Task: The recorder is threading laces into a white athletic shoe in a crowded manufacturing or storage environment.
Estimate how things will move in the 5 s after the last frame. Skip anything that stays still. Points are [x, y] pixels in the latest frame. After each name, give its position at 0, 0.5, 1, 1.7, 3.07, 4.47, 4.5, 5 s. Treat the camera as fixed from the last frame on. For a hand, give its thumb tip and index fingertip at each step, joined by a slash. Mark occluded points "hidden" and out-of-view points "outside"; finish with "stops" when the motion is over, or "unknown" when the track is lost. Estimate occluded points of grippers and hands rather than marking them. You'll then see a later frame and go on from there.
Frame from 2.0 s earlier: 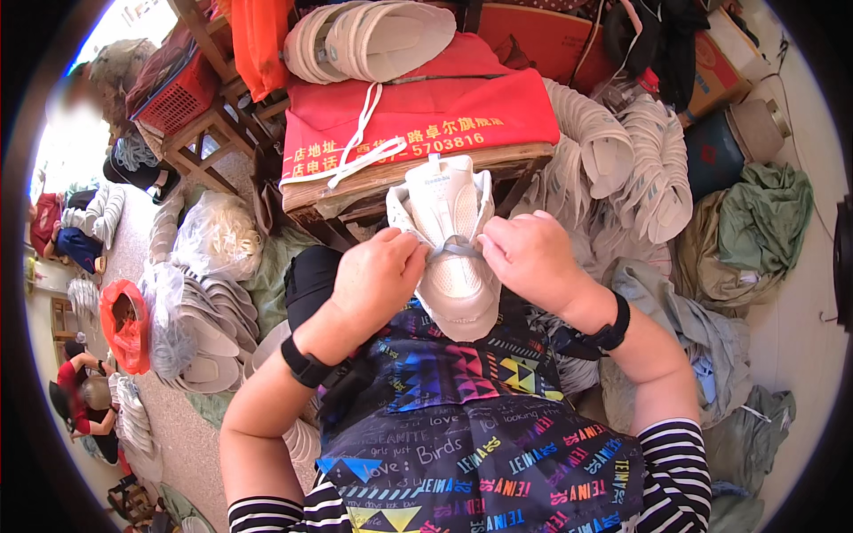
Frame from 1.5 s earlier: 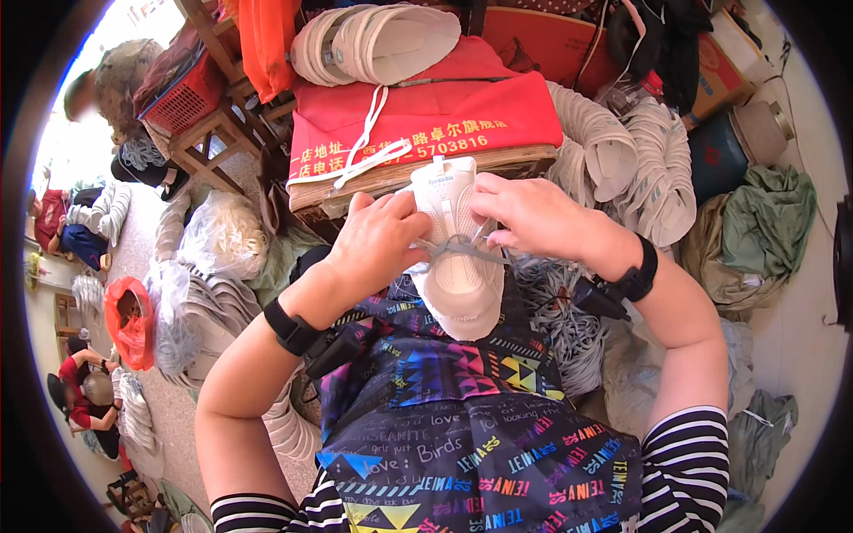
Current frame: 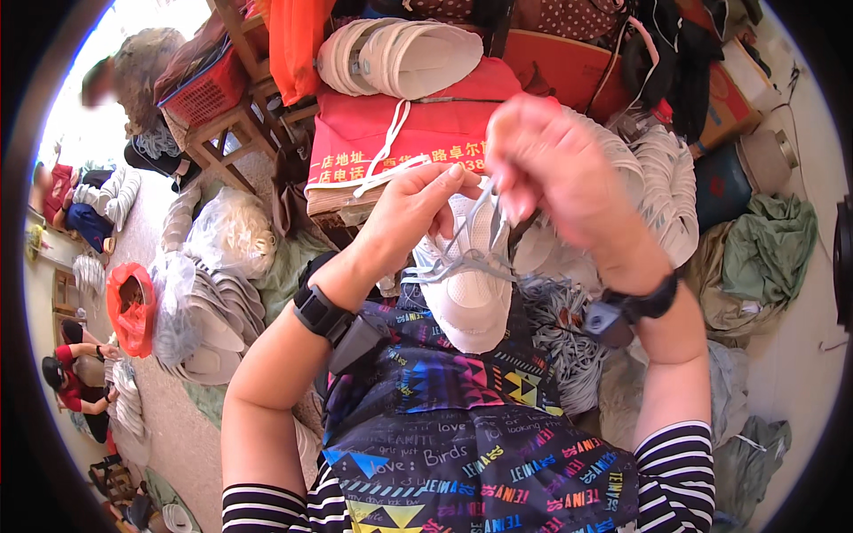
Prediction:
gray-blue shoelace: [464, 253] [485, 233] [461, 243] [452, 246] [446, 239] [463, 245] [461, 246] [466, 251]
left hand: [457, 168]/[475, 189] [487, 159]/[496, 217] [447, 135]/[475, 169] [414, 154]/[440, 181] [388, 99]/[435, 120] [243, 176]/[251, 170] [238, 189]/[246, 184] [171, 226]/[173, 222]
right hand: [524, 121]/[509, 146] [648, 45]/[640, 35] [482, 272]/[486, 261] [483, 252]/[482, 242] [484, 265]/[490, 258] [562, 152]/[550, 167] [566, 158]/[556, 174] [677, 165]/[671, 159]

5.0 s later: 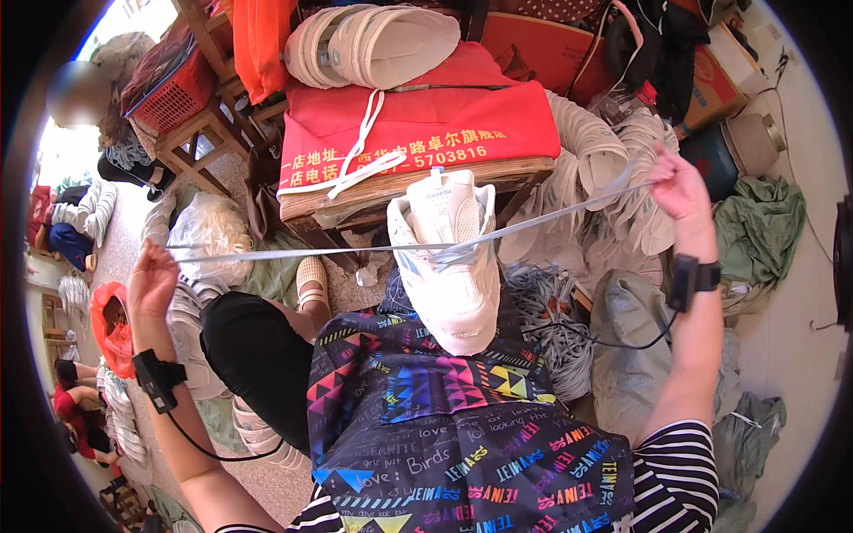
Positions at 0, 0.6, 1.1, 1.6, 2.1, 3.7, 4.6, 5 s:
white athletic shoe: [448, 264] [446, 263] [450, 263] [448, 263] [445, 263] [447, 275] [445, 295] [442, 283]
gray-blue shoelace: [448, 249] [443, 254] [450, 254] [447, 259] [444, 257] [429, 270] [447, 265] [435, 258]
left hand: [141, 245]/[143, 240] [316, 236]/[319, 227] [419, 260]/[418, 250] [390, 247]/[403, 262] [401, 261]/[407, 275] [417, 258]/[421, 287] [474, 183]/[495, 216] [418, 23]/[483, 60]
right hand: [664, 148]/[656, 142] [577, 210]/[568, 210] [493, 234]/[487, 239] [489, 252]/[492, 258] [486, 245]/[493, 249] [430, 247]/[425, 240] unknown

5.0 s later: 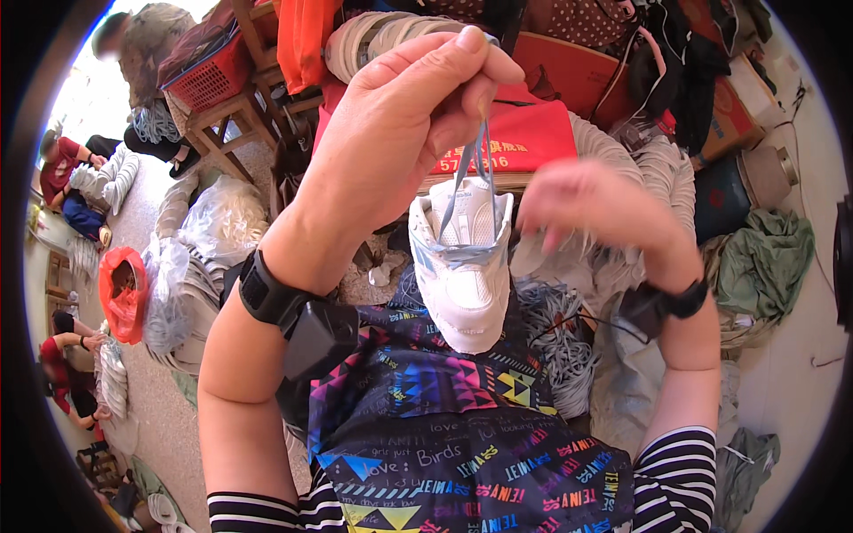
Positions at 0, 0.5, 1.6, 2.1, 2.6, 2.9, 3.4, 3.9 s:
gray-blue shoelace: [461, 233] [465, 229] [441, 239] [462, 234] [465, 238] [470, 242] [466, 248] [464, 255]
left hand: [469, 35]/[517, 72] [425, 95]/[458, 112] [468, 98]/[505, 124] [314, 103]/[343, 99] [219, 181]/[226, 175] [191, 191]/[194, 181] [250, 186]/[264, 183] [416, 244]/[422, 253]
right hand: [533, 211]/[524, 217] [503, 244]/[499, 234] [443, 250]/[462, 251] [491, 205]/[488, 227] [614, 158]/[622, 187] [675, 175]/[676, 182] [641, 222]/[633, 219] [510, 252]/[507, 255]

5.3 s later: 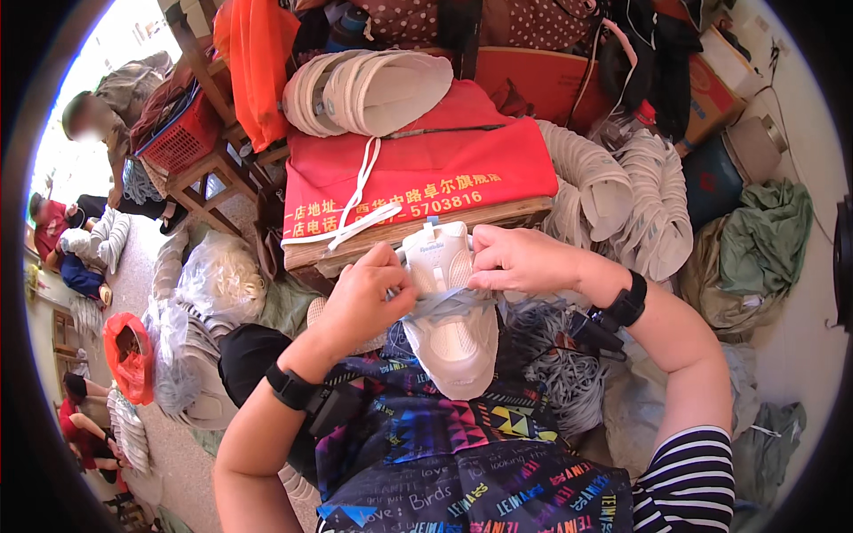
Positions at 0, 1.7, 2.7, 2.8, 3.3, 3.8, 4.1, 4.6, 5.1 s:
gray-blue shoelace: [446, 302] [432, 302] [422, 307] [420, 306] [436, 303] [447, 293] stops
left hand: [413, 295]/[406, 292] [389, 281]/[404, 279] [374, 276]/[386, 271] [378, 279]/[387, 274] [399, 295]/[395, 292] [408, 282]/[404, 277] [416, 278]/[410, 275] [431, 283]/[425, 275] [423, 276]/[421, 272]
right hand: [481, 295]/[488, 282] [466, 275]/[469, 268] [454, 270]/[448, 254] [438, 282]/[428, 263] [427, 257]/[426, 243] [290, 157]/[309, 146] [406, 216]/[413, 207] [467, 273]/[472, 263] [465, 285]/[470, 272]

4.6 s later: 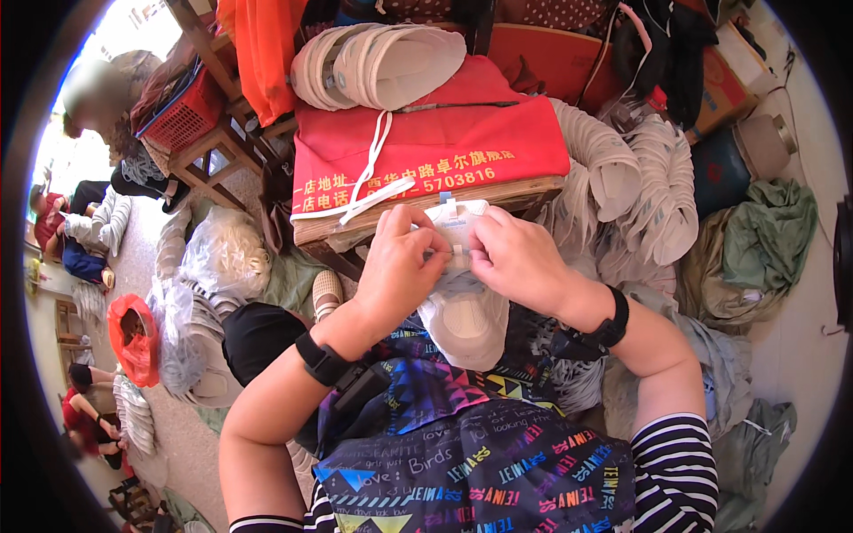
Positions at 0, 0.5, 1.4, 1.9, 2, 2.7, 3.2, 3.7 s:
gray-blue shoelace: [460, 277] [459, 274] [459, 276] [459, 265] [464, 265] [472, 259] [468, 261] [458, 269]
left hand: [442, 260]/[436, 252] [434, 252]/[432, 249] [438, 262]/[439, 252] [441, 281]/[435, 270] [446, 279]/[439, 269] [427, 290]/[429, 285] [419, 254]/[418, 239] [412, 247]/[415, 235]
right hand: [478, 250]/[483, 241] [476, 263]/[482, 250] [473, 256]/[476, 247] [495, 243]/[505, 228] [489, 251]/[497, 238] [668, 182]/[672, 185] [612, 191]/[613, 180] [488, 287]/[498, 272]

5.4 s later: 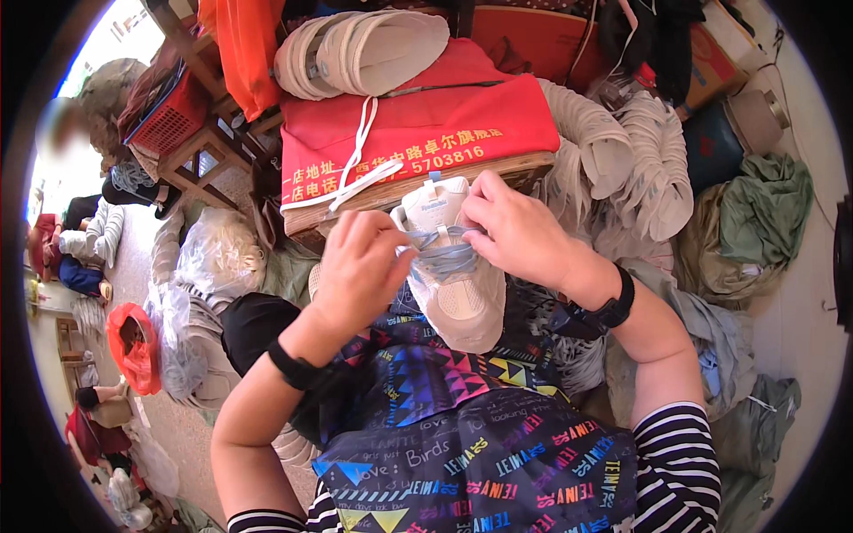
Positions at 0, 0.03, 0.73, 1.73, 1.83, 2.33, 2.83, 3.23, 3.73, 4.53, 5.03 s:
left hand: [397, 250]/[398, 237] [406, 252]/[405, 239] [425, 246]/[414, 249] [418, 251]/[408, 240] [420, 250]/[411, 239] [422, 252]/[412, 245] [421, 248]/[411, 226] [420, 250]/[409, 228] [423, 249]/[415, 246] [431, 239]/[420, 232] [397, 224]/[393, 243]
right hand: [471, 234]/[476, 220] [470, 234]/[476, 221] [469, 236]/[474, 228] [492, 208]/[479, 213] [491, 218]/[481, 212] [468, 243]/[479, 228] [479, 241]/[477, 235] [473, 240]/[468, 236] [468, 235]/[475, 237] [452, 230]/[465, 242] [455, 231]/[468, 244]

